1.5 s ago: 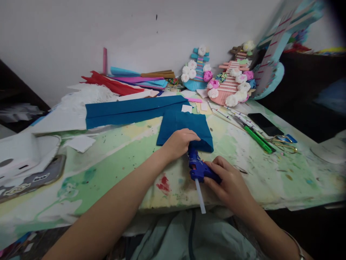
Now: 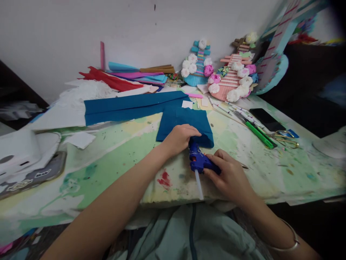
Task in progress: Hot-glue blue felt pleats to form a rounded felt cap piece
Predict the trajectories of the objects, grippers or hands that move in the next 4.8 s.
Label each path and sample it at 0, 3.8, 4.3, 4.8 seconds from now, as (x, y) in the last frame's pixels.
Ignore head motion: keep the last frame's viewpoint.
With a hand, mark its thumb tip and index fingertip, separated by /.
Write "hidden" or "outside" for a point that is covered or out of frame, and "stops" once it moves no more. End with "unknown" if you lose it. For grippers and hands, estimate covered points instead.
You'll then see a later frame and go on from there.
blue hot glue gun: (198, 160) hidden hidden (319, 162)
left hand: (187, 134)/(202, 138) (153, 102)/(151, 105) (128, 93)/(129, 101) (148, 105)/(145, 116)

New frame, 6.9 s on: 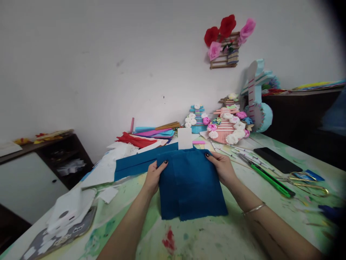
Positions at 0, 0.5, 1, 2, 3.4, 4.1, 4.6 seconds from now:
blue felt piece with white tab: (191, 184) (191, 184) (191, 186) (179, 160) (181, 167) (183, 171) (182, 171)
left hand: (169, 161)/(170, 159) (168, 167)/(168, 156) (165, 161)/(168, 155) (154, 158)/(157, 157) (169, 167)/(163, 163) (191, 194)/(190, 195) (186, 194)/(186, 195)
right hand: (205, 156)/(202, 153) (208, 158)/(204, 152) (208, 161)/(201, 154) (205, 163)/(203, 147) (192, 176)/(189, 175) (193, 191)/(193, 193) (197, 193)/(193, 190)

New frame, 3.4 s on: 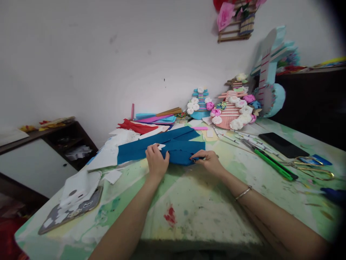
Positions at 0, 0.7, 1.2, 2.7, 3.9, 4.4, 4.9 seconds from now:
blue hot glue gun: (335, 195) (335, 195) (335, 195) (335, 195) (335, 195) (332, 210) (328, 233)
blue felt piece with white tab: (183, 152) (184, 156) (183, 156) (184, 157) (194, 177) stops
left hand: (170, 152)/(164, 148) (192, 177)/(191, 178) (187, 177)/(187, 178) (189, 170)/(189, 172) (208, 217)/(212, 216) (219, 236)/(213, 214) (221, 239)/(212, 214)
right hand: (193, 160)/(190, 159) (194, 175)/(193, 176) (198, 176)/(194, 174) (207, 142)/(206, 145) unknown

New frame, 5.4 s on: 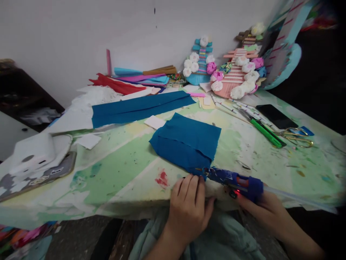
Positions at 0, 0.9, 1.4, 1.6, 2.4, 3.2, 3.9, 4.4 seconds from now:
blue hot glue gun: (239, 183) (245, 181) (258, 175) (268, 169) (234, 151) (232, 150) (236, 148) (245, 147)
blue felt piece with white tab: (187, 144) (187, 144) (187, 142) (187, 142) (186, 137) (188, 139) (186, 137) (185, 136)
left hand: (211, 196)/(204, 179) (209, 195)/(205, 181) (202, 179)/(205, 179) (203, 178)/(203, 185) (190, 153)/(191, 158) (188, 154)/(188, 159) (212, 191)/(203, 164) (196, 162)/(190, 145)
right hand: (230, 193)/(223, 186) (240, 187)/(238, 189) (246, 183)/(240, 179) (250, 179)/(244, 174) (223, 160)/(215, 153) (221, 160)/(214, 151) (224, 158)/(217, 148) (230, 156)/(224, 144)

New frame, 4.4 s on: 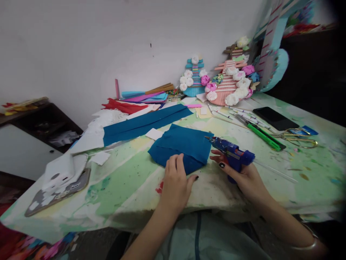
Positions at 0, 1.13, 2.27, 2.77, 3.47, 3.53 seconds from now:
blue hot glue gun: (235, 155) (215, 174) (235, 170) (238, 167) (240, 165) (241, 165)
blue felt piece with white tab: (182, 147) (185, 153) (186, 152) stops
left hand: (192, 172)/(186, 156) (178, 180)/(181, 185) (180, 173)/(178, 176) (173, 167)/(172, 172) (219, 213)/(196, 175) (216, 211)/(196, 175)
right hand: (221, 164)/(216, 153) (212, 185)/(205, 176) (227, 182)/(225, 178) (230, 180)/(226, 177) (233, 177)/(228, 177) (233, 177)/(229, 177)

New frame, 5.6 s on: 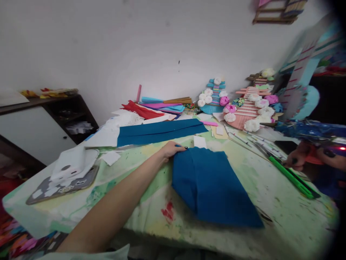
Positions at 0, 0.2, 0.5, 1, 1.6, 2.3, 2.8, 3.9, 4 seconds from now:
blue hot glue gun: hidden hidden (242, 147) (215, 164) (207, 164) (204, 163) (211, 163) (235, 171) (236, 172)
blue felt piece with white tab: (212, 186) (201, 210) (203, 207) (202, 201) (202, 200) (202, 199) (202, 197) (212, 189) (212, 189)
left hand: (191, 150)/(187, 151) (197, 160)/(193, 157) (194, 160)/(189, 160) (188, 163)/(187, 162) (187, 163)/(184, 162) (186, 159)/(185, 160) (186, 159)/(186, 159) (186, 177)/(190, 178) (185, 179)/(191, 178)

